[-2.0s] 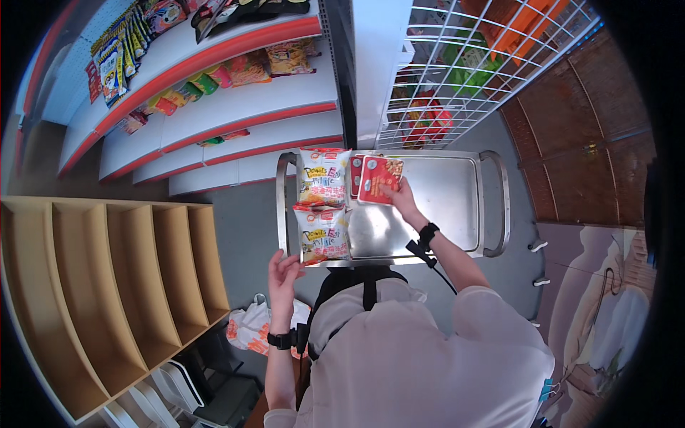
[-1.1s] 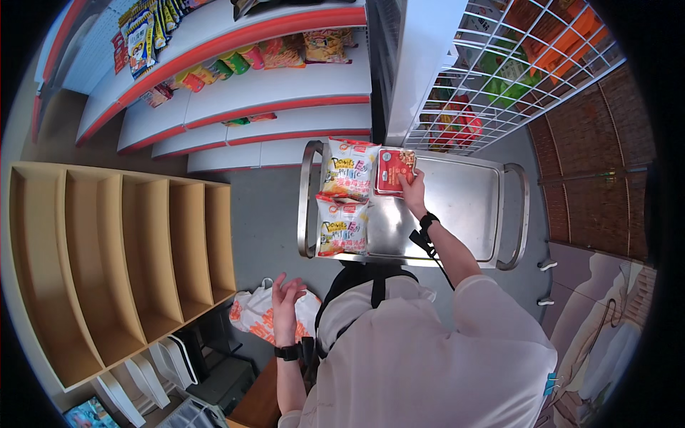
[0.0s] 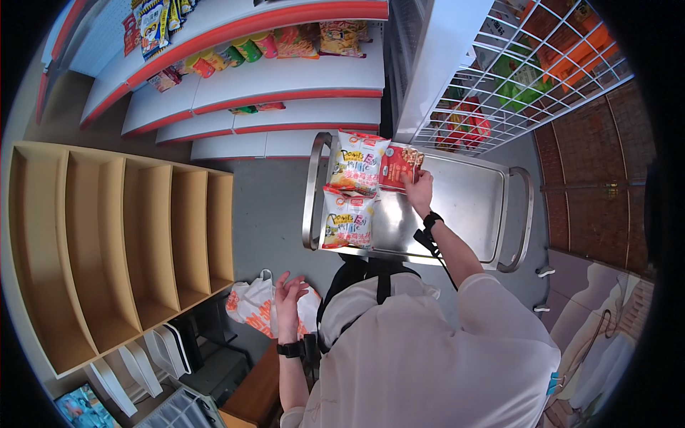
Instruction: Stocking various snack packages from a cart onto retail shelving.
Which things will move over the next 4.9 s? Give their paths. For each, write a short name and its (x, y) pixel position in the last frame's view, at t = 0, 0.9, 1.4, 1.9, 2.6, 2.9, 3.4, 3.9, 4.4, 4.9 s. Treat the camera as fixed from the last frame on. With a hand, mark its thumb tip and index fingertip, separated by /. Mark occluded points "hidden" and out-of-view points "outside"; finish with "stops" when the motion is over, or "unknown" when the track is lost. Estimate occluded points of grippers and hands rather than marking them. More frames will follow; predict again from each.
red mixed nuts packet: (132, 40) (132, 40) (132, 40) (132, 40) (143, 34) (135, 32) (100, 54) (103, 118) (137, 137) (201, 198)
red mixed nuts packet: hidden (134, 23) (134, 23) (134, 23) hidden hidden hidden (101, 96) (141, 113) (209, 174)
left hand: (295, 283)/(289, 273) (253, 256)/(256, 250) (190, 234)/(188, 230) (120, 128)/(117, 119) (144, 43)/(133, 26) (134, 39)/(125, 28) (99, 66)/(99, 62) (100, 125)/(99, 118) (131, 147)/(135, 136) (187, 211)/(191, 200)
right hand: (404, 174)/(419, 173) (351, 199)/(354, 196) (183, 198)/(186, 188) (170, 111)/(173, 100) (195, 68)/(201, 59) (162, 55)/(166, 46) (125, 55)/(126, 48) (119, 121)/(127, 84) (143, 151)/(156, 124) (209, 205)/(214, 183)

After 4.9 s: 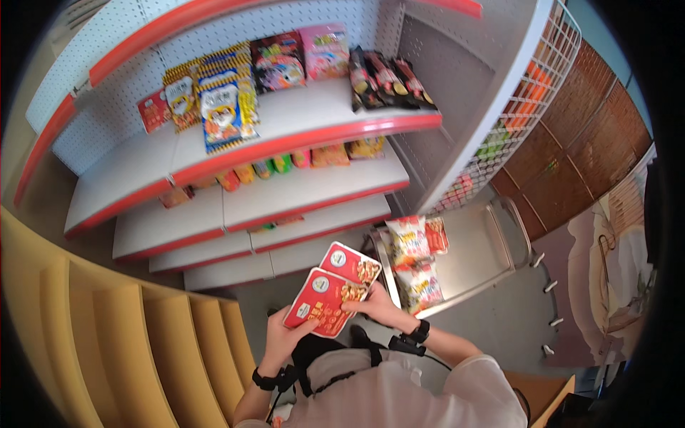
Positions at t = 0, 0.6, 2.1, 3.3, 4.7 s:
red mixed nuts packet: (325, 303) (377, 349) (437, 328) (456, 255) (436, 229)
red mixed nuts packet: (349, 270) (400, 314) (430, 233) (449, 225) hidden
left hand: (316, 320)/(310, 309) (376, 358)/(369, 344) (429, 343)/(416, 344) (440, 293)/(431, 288) (415, 336)/(409, 331)
right hand: (343, 305)/(338, 283) (400, 324)/(396, 316) (428, 233)/(431, 227) (449, 267)/(440, 264) (432, 233)/(435, 222)

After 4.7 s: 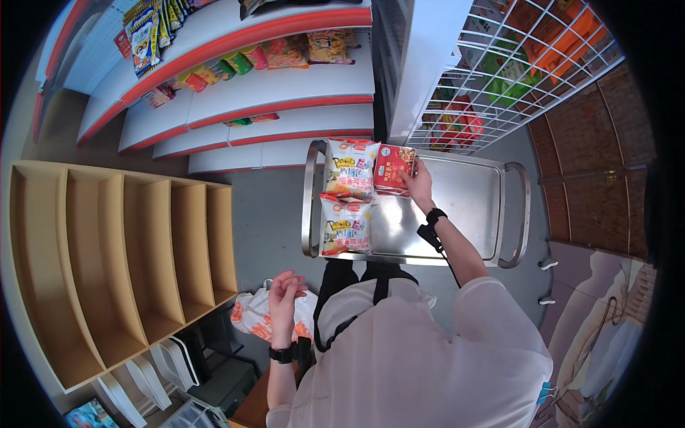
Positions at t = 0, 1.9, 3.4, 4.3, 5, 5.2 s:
red mixed nuts packet: (123, 44) (123, 44) (147, 36) (82, 120) (122, 177) (122, 177)
red mixed nuts packet: hidden hidden hidden (88, 67) (134, 35) (136, 36)
left hand: (293, 280)/(294, 271) (202, 250)/(201, 245) (142, 37)/(128, 33) (81, 125)/(81, 122) (121, 184)/(121, 184) (121, 182)/(122, 183)
right hand: (402, 172)/(415, 159) (227, 215)/(231, 198) (176, 60)/(181, 43) (99, 64)/(97, 53) (138, 27)/(139, 20) (140, 21)/(139, 17)

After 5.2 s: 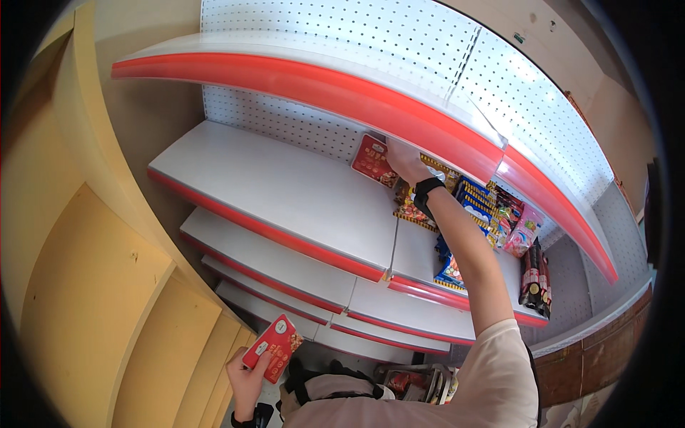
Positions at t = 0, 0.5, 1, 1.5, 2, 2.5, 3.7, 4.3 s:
red mixed nuts packet: (273, 349) (318, 355) (377, 390) outside outside outside outside outside
red mixed nuts packet: (376, 160) (366, 181) (410, 369) outside outside outside (472, 384) (474, 385)
left hand: (267, 354)/(263, 353) (306, 358)/(302, 355) (360, 392)/(361, 385) outside outside outside outside outside
right hand: (389, 147)/(390, 140) (382, 178)/(385, 173) (424, 371)/(424, 364) outside outside outside (472, 381)/(473, 380) (472, 382)/(476, 378)

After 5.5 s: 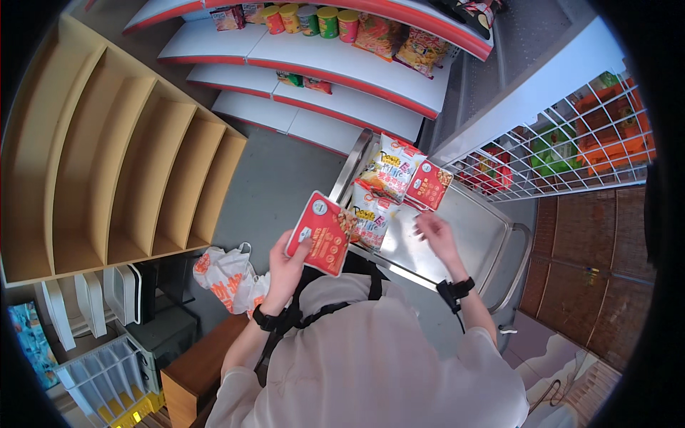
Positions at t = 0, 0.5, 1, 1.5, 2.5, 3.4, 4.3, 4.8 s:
red mixed nuts packet: (322, 233) (361, 225) (437, 188) (427, 185) stops
left hand: (308, 238)/(309, 234) (350, 237)/(349, 227) (303, 245)/(305, 235) (290, 255)/(291, 248) (287, 253)/(288, 246) (280, 230)/(280, 224) (174, 55)/(176, 49) outside
right hand: (421, 220)/(417, 219) (377, 230)/(378, 212) (445, 192)/(449, 189) (435, 186)/(440, 184) (436, 184)/(451, 184) (406, 197)/(411, 198) (260, 88)/(269, 83) (315, 27)/(320, 23)

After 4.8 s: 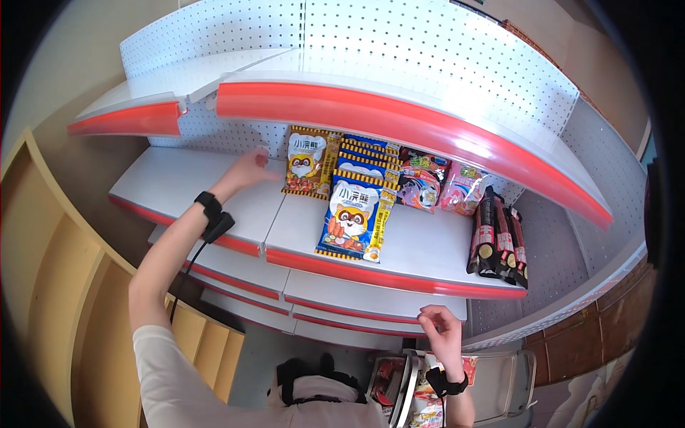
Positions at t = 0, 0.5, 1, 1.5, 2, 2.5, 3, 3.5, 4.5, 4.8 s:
bunch of yellow-brown raccoon noodle packets: (310, 163) (312, 170) (308, 172) (259, 169) (246, 318) outside outside outside outside outside
yellow-brown raccoon noodle packet: hidden hidden hidden hidden (282, 291) (310, 417) outside (460, 421) (434, 395) (435, 396)
left hand: (277, 177)/(267, 159) (313, 167)/(314, 149) (311, 169)/(312, 146) (259, 167)/(256, 147) (237, 337)/(234, 296) outside/(279, 420) outside outside outside outside
right hand: (421, 321)/(423, 314) (425, 313)/(425, 310) (423, 309)/(423, 306) (406, 309)/(406, 304) (328, 356)/(324, 333) outside/(308, 425) outside outside/(465, 425) (438, 405)/(442, 402) (442, 406)/(444, 404)

